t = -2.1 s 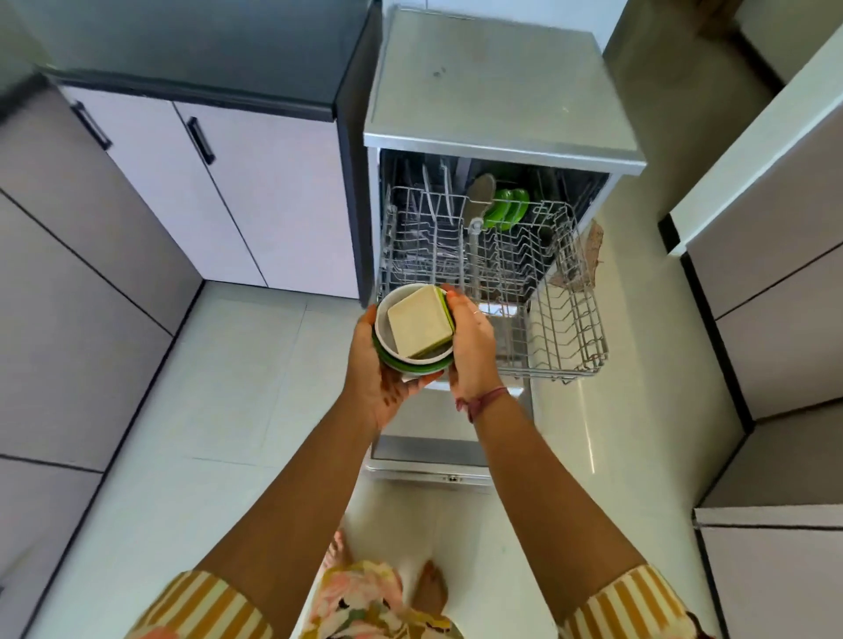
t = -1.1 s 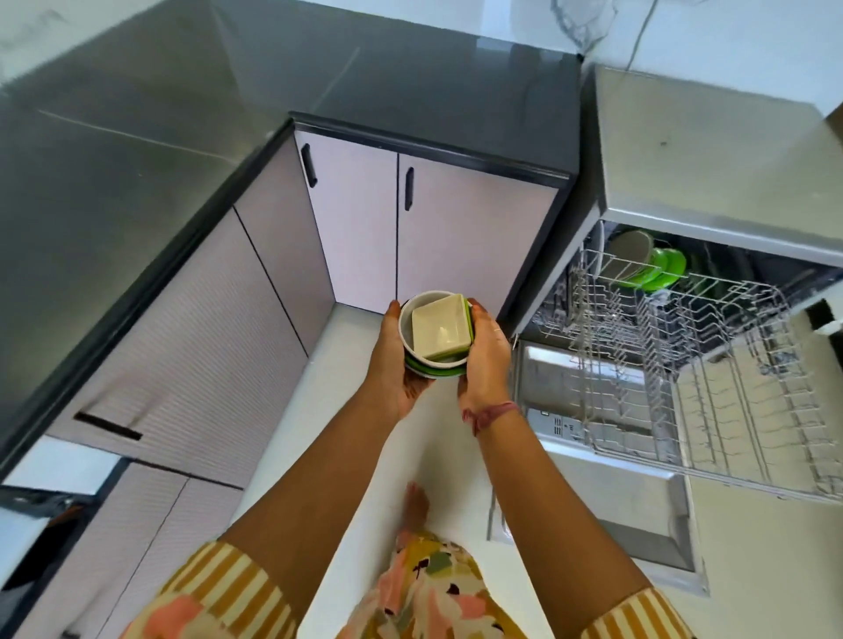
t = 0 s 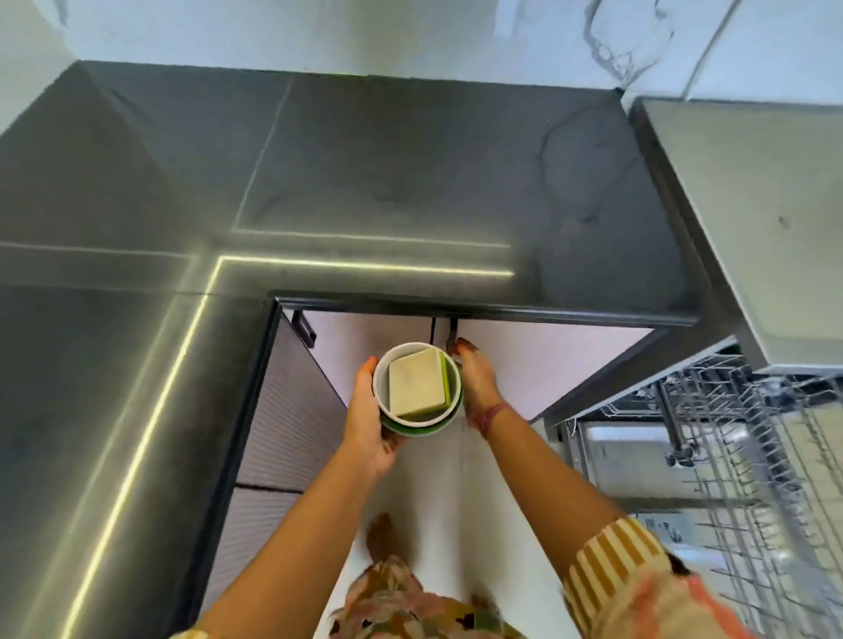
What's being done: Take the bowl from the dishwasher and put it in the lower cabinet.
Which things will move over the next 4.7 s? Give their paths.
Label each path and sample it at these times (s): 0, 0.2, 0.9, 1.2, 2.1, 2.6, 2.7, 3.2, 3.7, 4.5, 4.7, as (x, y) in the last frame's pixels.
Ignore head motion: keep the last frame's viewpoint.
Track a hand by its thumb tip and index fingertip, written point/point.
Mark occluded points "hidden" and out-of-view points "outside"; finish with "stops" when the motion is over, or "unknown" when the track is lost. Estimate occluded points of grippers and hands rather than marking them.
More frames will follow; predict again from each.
cream square bowl: (416, 383) (403, 373) (432, 426) (482, 541) (577, 617) (544, 581) (536, 559) (505, 437) (526, 371) (455, 347) (452, 350)
green square bowl: (445, 382) (430, 375) (461, 428) (513, 538) (610, 617) (574, 579) (566, 560) (528, 478) (497, 412) (477, 405) (475, 407)
white floral bowl: (416, 386) (403, 375) (431, 428) (481, 542) (574, 618) (542, 582) (535, 561) (500, 438) (493, 413) (476, 404) (474, 407)
round green bowl: (416, 430) (399, 416) (425, 474) (479, 598) outside outside (535, 617) (492, 479) (493, 447) (474, 425) (474, 426)
pale pink cabinet door: (533, 358) (530, 361) (546, 376) (569, 421) (645, 465) (665, 457) stops
left hand: (378, 361)/(411, 366) (369, 348)/(402, 357) (397, 401)/(432, 406) (449, 518)/(476, 517) (538, 583)/(564, 585) (510, 552)/(528, 546) (503, 532)/(525, 529) (473, 404)/(505, 417) (468, 386)/(492, 396) (456, 388)/(470, 395) (456, 392)/(470, 398)
right hand: (454, 345)/(442, 351) (437, 347)/(442, 340) (467, 425)/(472, 417) (564, 536)/(556, 502) (708, 589)/(737, 550) (638, 573)/(637, 564) (593, 543)/(580, 530) (514, 473)/(506, 439) (547, 382)/(539, 371) (451, 366)/(454, 338) (447, 364)/(450, 344)

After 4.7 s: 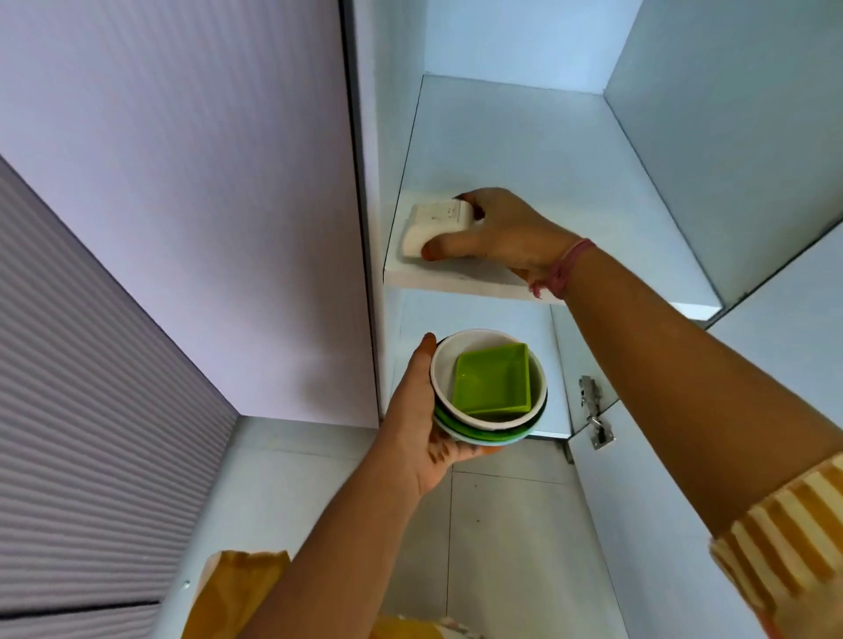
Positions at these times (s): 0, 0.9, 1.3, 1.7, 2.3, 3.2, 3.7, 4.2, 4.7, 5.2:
green square bowl: (491, 379) (464, 384) (471, 372) (486, 162) (436, 176) stops
white floral bowl: (489, 381) (460, 384) (461, 383) (462, 387) (464, 387) (463, 383) (585, 205) (532, 158) (513, 164) (516, 169)
round green bowl: (486, 432) (457, 436) (458, 438) (455, 444) (455, 441) (461, 434) (458, 386) (456, 393) (452, 398) (454, 389)
light blue bowl: (486, 443) (457, 441) (459, 442) (457, 448) (459, 447) (462, 439) (456, 431) (455, 441) (451, 447) (451, 436)
left hand: (445, 338)/(479, 364) (414, 345)/(457, 372) (411, 347)/(450, 370) (412, 350)/(443, 374) (417, 350)/(443, 372) (419, 347)/(455, 366) (414, 345)/(441, 362) (412, 349)/(439, 367) (406, 352)/(436, 369) (405, 346)/(440, 360)
right hand: (424, 256)/(434, 224) (465, 393)/(452, 351) (499, 353)/(494, 338) (507, 140)/(499, 153) (427, 179)/(438, 166) (493, 428)/(477, 405) (642, 217)/(640, 224) (563, 162)/(554, 166) (495, 182)/(523, 190) (486, 210)/(516, 220)

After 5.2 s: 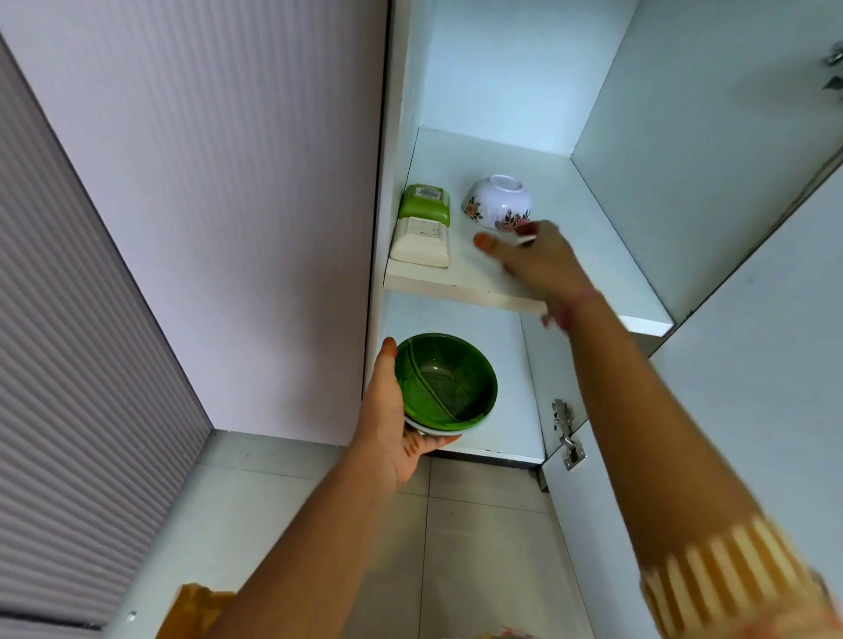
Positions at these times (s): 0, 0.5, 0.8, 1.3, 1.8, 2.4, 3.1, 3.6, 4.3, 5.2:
round green bowl: (445, 382) (451, 382) (478, 388) (614, 207) (577, 215) stops
light blue bowl: (439, 432) (446, 432) (468, 425) (466, 392) (460, 392) (458, 392) (483, 382) (596, 269) (598, 261) (649, 228)
left hand: (400, 344)/(430, 361) (410, 346)/(453, 365) (423, 349)/(466, 369) (419, 353)/(442, 371) (414, 353)/(434, 371) (412, 353)/(432, 370) (440, 345)/(468, 360) (453, 359)/(471, 369) (452, 367)/(468, 374) unknown
right hand: (478, 228)/(502, 241) (480, 431)/(465, 411) (524, 408)/(504, 389) (630, 229)/(632, 216) (584, 208)/(596, 221) (574, 239)/(577, 245) (505, 429)/(503, 397) (627, 256)/(636, 256) (587, 261)/(635, 279) unknown

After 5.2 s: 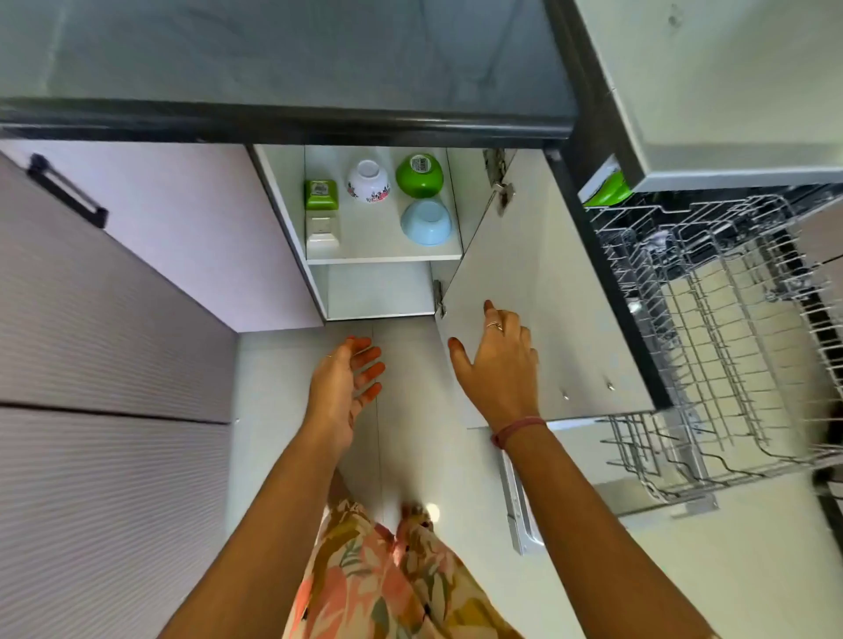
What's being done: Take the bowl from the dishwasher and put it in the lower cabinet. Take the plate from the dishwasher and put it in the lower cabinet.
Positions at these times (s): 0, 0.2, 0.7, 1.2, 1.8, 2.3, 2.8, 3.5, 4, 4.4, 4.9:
pale pink cabinet door: (547, 296) (547, 296) (508, 296) (475, 295) (426, 260) (412, 251) (423, 248) (389, 246) stops
left hand: (357, 341)/(375, 341) (379, 384)/(401, 381) (393, 489)/(422, 476) (464, 505)/(480, 509) (261, 166)/(321, 214) (247, 75)/(284, 143) (262, 85)/(278, 118) (353, 297)/(366, 295) outside outside (805, 631)/(819, 627)
right hand: (456, 334)/(493, 298) (517, 376)/(560, 324) (605, 390)/(653, 348) (567, 386)/(549, 349) (354, 271)/(328, 217) (352, 234)/(329, 170) (343, 219)/(323, 152) (380, 346)/(384, 307) (625, 598)/(613, 553) outside/(794, 613) outside

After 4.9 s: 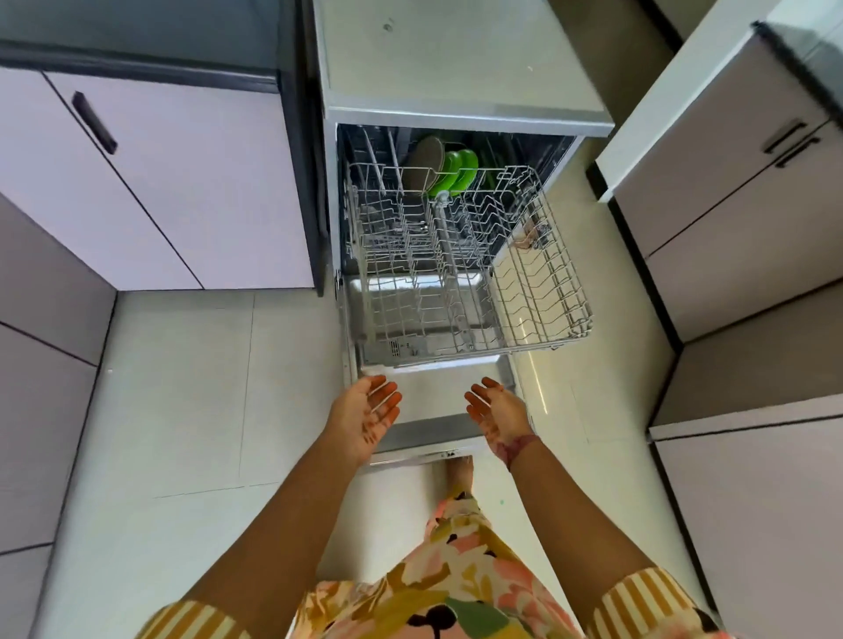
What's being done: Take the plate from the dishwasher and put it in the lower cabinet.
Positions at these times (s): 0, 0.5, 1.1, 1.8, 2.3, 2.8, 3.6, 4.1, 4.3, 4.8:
upper wire dishwasher rack: (454, 264) (454, 264) (459, 255) (442, 185) (434, 169) (477, 206) (477, 206) (477, 206) hidden hidden
lower wire dishwasher rack with cutlery basket: (415, 224) (415, 224) (415, 224) (415, 224) (415, 224) (415, 224) (415, 225) (417, 250) (421, 264) (428, 307)
left hand: (381, 382)/(394, 382) (460, 353)/(469, 354) (452, 349)/(461, 345) (428, 227)/(438, 221) unknown
right hand: (489, 389)/(482, 381) (524, 347)/(510, 352) (516, 340)/(505, 336) (476, 230)/(472, 223) (455, 194)/(454, 198) (463, 221)/(459, 209) (439, 241)/(436, 239) (444, 279)/(443, 279) (450, 305)/(448, 306) (465, 372)/(459, 372)

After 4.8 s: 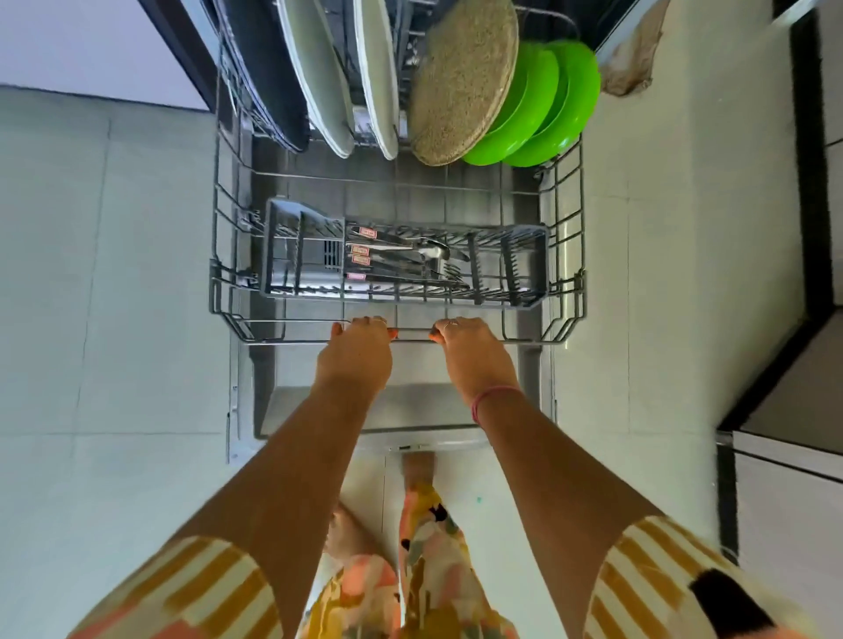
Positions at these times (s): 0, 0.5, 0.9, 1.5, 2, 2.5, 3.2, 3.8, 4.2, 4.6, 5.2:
lower wire dishwasher rack with cutlery basket: (399, 178) (400, 225) (408, 210) stops
black speckled plate: (266, 72) (266, 72) (266, 72) (236, 66) (215, 63) (222, 214) (255, 255) (219, 267) (149, 244) (152, 233) (157, 242)
cream speckled plate: (317, 75) (317, 75) (317, 75) (317, 75) (317, 75) (317, 75) (303, 79) (242, 176) (304, 250) (304, 264) (308, 275)
white plate: (377, 76) (377, 76) (377, 76) (377, 76) (377, 76) (377, 76) (377, 76) (377, 76) (377, 76) (377, 76) (355, 67)
left hand: (376, 338)/(379, 332) (381, 390)/(381, 380) (355, 354)/(349, 340) (260, 154)/(241, 158) (221, 144)/(231, 167) (153, 253)/(182, 250) (161, 273)/(236, 289) (150, 269)/(228, 264) (162, 263)/(239, 254) (170, 267)/(238, 259) (178, 271)/(238, 260)
right hand: (445, 337)/(436, 331) (441, 382)/(436, 372) (401, 338)/(396, 350) (325, 235)/(315, 237) (326, 241)/(313, 239) (368, 218)/(348, 255) (280, 121)/(304, 114) (266, 252)/(277, 248) (318, 349)/(300, 340) (314, 142)/(332, 145) (338, 76)/(348, 81)

